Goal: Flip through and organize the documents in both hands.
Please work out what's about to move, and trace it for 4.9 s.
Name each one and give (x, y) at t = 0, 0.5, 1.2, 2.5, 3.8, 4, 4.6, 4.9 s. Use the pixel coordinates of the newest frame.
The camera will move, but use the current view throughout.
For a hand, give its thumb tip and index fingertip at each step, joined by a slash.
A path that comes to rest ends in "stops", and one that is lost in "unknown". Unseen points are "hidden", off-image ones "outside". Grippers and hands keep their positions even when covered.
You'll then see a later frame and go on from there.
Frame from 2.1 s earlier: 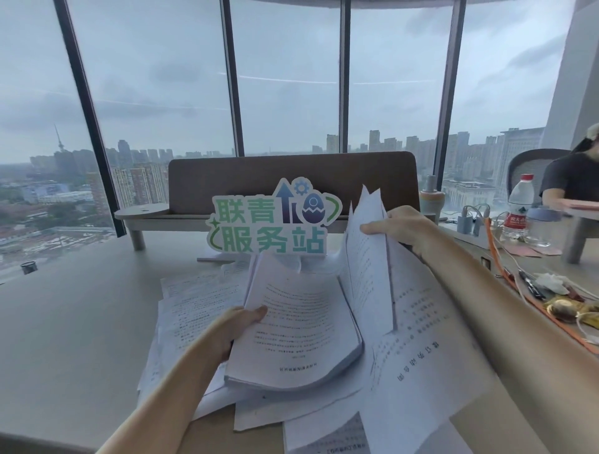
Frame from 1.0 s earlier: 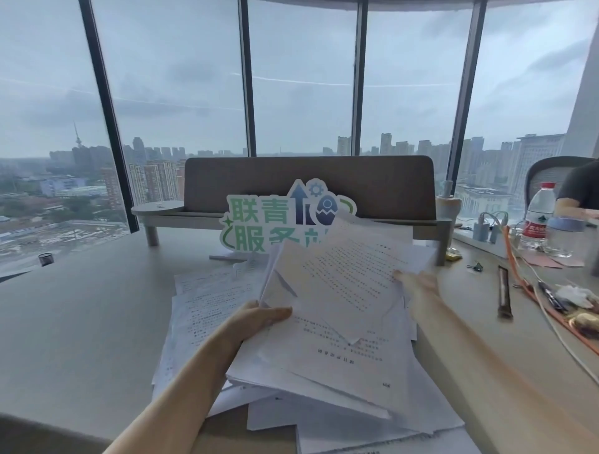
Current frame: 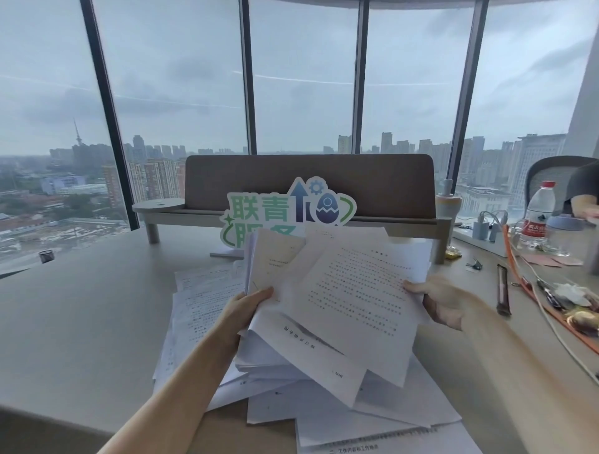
thick stack of printed documents: (276, 304) (277, 301) (305, 315) (319, 323) (316, 327) (316, 327) (316, 331) (319, 338)
bunch of loose printed sheets: (346, 304) (357, 310) (343, 319) (347, 324) (346, 318) (349, 316) (343, 325) (336, 334)
left hand: (273, 292)/(273, 299) (270, 286)/(269, 294) (276, 281)/(279, 298) (287, 293)/(290, 308) (284, 290)/(290, 310) (287, 296)/(291, 313) (288, 293)/(290, 312) (292, 323)/(289, 321)
right hand: (402, 288)/(394, 279) (404, 295)/(394, 289) (375, 283)/(381, 282) (390, 283)/(394, 286) (400, 290)/(395, 290) (403, 291)/(395, 288) (384, 296)/(383, 291) (383, 305)/(377, 298)

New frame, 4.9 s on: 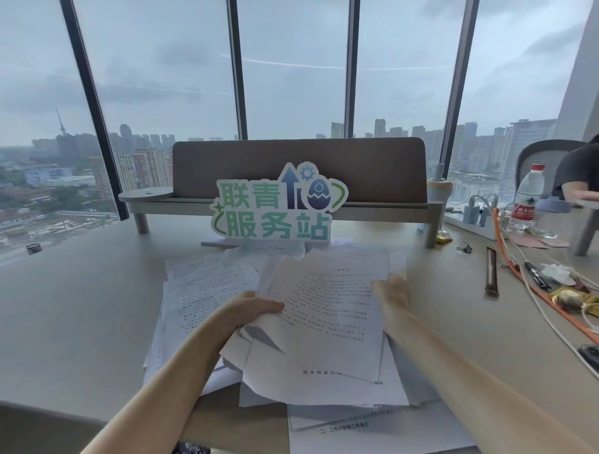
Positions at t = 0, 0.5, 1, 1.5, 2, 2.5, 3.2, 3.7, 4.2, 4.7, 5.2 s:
thick stack of printed documents: (311, 323) (315, 312) (326, 240) (323, 234) (316, 240) (314, 242) (318, 237) (321, 243) (320, 247) (320, 250) (315, 262)
left hand: (284, 308)/(281, 307) (282, 311)/(285, 277) (283, 259)/(284, 234) (275, 242)/(281, 228) (244, 228)/(277, 223) (248, 217)/(278, 217) (288, 240)/(289, 240) (288, 255)/(292, 245) (283, 253)/(291, 242) (299, 268)/(300, 268) (276, 256)/(286, 261)
right hand: (374, 289)/(369, 282) (367, 278)/(369, 278) (373, 223)/(373, 213) (372, 218)/(373, 209) (372, 162)/(392, 128) (370, 146)/(379, 127) (354, 206)/(358, 203) (359, 154)/(382, 96) (359, 169)/(356, 142) (351, 235)/(355, 225) (345, 246)/(353, 242)

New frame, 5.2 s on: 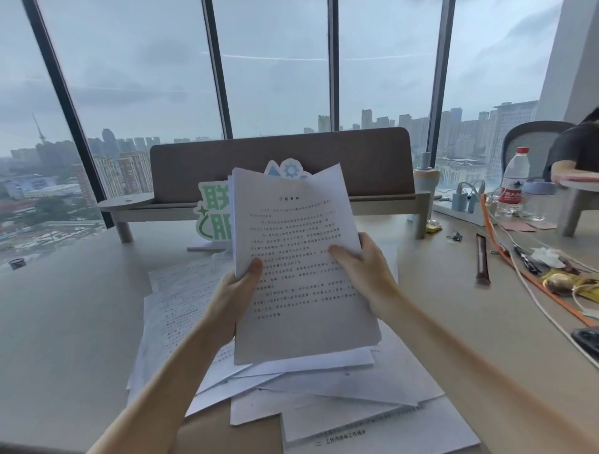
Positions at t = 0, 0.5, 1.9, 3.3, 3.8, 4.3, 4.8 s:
thick stack of printed documents: (301, 264) (278, 312) (297, 311) (296, 311) (294, 314) (275, 315) (283, 309)
few white printed sheets: hidden (369, 336) (380, 330) (381, 294) (367, 258) (346, 214) (325, 281)
left hand: (260, 261)/(271, 265) (247, 295)/(247, 311) (267, 300)/(266, 309) (263, 298)/(265, 309) (264, 296)/(266, 307) (262, 291)/(265, 305) (247, 266)/(257, 278)
right hand: (331, 245)/(340, 241) (363, 283)/(382, 273) (378, 271)/(395, 257) (360, 256)/(369, 255) (332, 193)/(344, 195) (338, 127)/(336, 145) (355, 242)/(358, 241)

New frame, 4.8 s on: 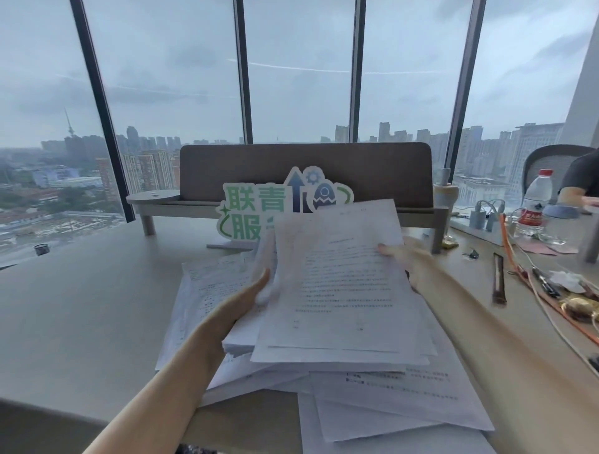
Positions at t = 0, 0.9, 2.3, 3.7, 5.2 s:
thick stack of printed documents: (299, 309) (302, 301) (315, 306) (325, 251) (329, 248)
few white printed sheets: (342, 286) (348, 301) (338, 309) hidden hidden
left hand: (268, 265)/(276, 277) (273, 290)/(271, 292) (272, 287)/(271, 292) (291, 263)/(293, 249) (298, 254)/(303, 249)
right hand: (373, 250)/(376, 249) (377, 279)/(383, 276) (365, 286)/(365, 293) (361, 239)/(364, 227) (366, 214)/(395, 190)

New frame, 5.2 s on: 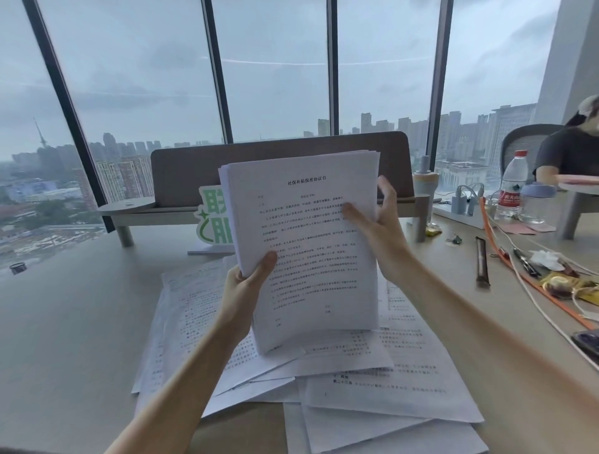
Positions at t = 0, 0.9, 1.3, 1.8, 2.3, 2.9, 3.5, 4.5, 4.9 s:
thick stack of printed documents: (307, 248) (288, 288) (291, 310) (305, 313) (304, 305) (306, 298) (296, 309) (284, 327) (284, 330)
several white printed sheets: (402, 365) (402, 365) (402, 365) (403, 338) (406, 325) (392, 315) (354, 265) (344, 315) (343, 324)
left hand: (275, 257)/(280, 251) (263, 274)/(264, 282) (268, 299)/(265, 304) (280, 300)/(276, 304) (277, 292)/(277, 297) (273, 286)/(278, 295) (275, 290)/(277, 302) (281, 305)/(285, 308) (284, 305)/(283, 310)
right hand: (342, 210)/(371, 182) (352, 272)/(360, 280) (361, 284)/(374, 279) (377, 290)/(390, 273) (380, 298)/(387, 290) (367, 269)/(369, 266) (348, 174)/(342, 186) (370, 290)/(373, 287) (370, 292)/(384, 296)

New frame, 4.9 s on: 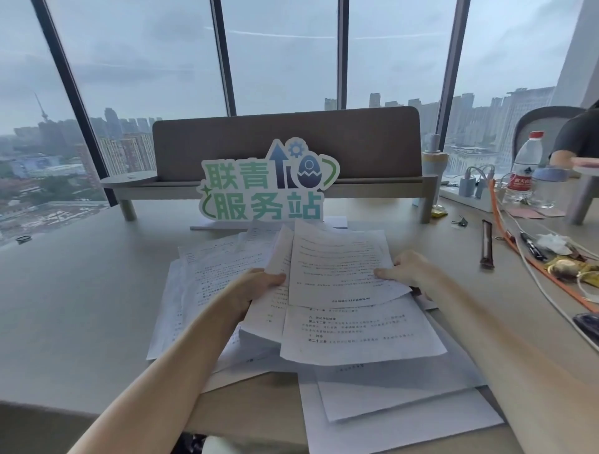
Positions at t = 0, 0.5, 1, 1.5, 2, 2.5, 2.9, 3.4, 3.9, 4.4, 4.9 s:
thick stack of printed documents: (285, 304) (302, 312) (309, 308) (312, 296) (322, 275) (322, 286) (321, 235) (318, 213) (317, 213) (317, 221) (312, 248)
several white printed sheets: (346, 292) (363, 276) (350, 268) (352, 261) (328, 268) (324, 281) hidden hidden hidden hidden hidden
left hand: (285, 280)/(285, 285) (285, 285)/(287, 284) (293, 283)/(293, 278) (283, 260)/(290, 271) (286, 257)/(286, 265) (288, 279)/(289, 272) (283, 240)/(283, 226) (283, 224)/(288, 218) (284, 228)/(289, 220) (294, 242)/(293, 233) (282, 242)/(285, 247)
right hand: (373, 269)/(386, 274) (396, 252)/(401, 245) (392, 265)/(386, 263) (382, 272)/(383, 261) (361, 261)/(355, 260) (360, 272)/(352, 268) (362, 221)/(363, 212) (355, 195)/(385, 160) (368, 134)/(369, 94) (354, 175)/(373, 150) (358, 213)/(355, 233)

